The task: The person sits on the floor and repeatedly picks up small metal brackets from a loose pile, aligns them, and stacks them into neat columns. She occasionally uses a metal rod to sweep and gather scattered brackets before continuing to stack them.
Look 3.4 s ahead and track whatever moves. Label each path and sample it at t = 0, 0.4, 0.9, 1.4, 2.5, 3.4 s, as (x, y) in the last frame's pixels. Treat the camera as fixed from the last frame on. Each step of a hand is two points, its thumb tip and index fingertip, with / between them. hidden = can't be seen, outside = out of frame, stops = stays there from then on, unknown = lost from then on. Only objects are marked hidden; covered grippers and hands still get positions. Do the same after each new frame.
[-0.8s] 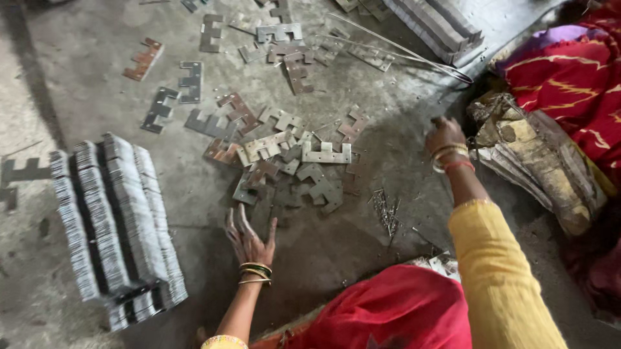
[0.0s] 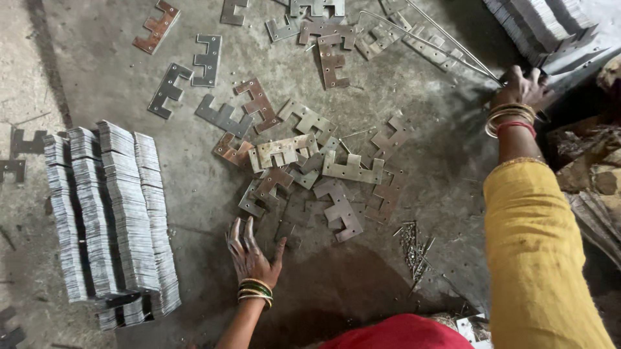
long V-shaped bent metal rod: (444, 45) (422, 51) (401, 40) (380, 29) (441, 51) (439, 144)
left hand: (284, 239)/(247, 217) (280, 239)/(244, 219) (278, 243)/(242, 221) (278, 242)/(243, 220) (280, 241)/(242, 222) outside
right hand: (500, 91)/(506, 78) (457, 123)/(469, 101) (412, 18)/(420, 11) (383, 93)/(392, 74) (430, 137)/(443, 116) (424, 197)/(445, 170)

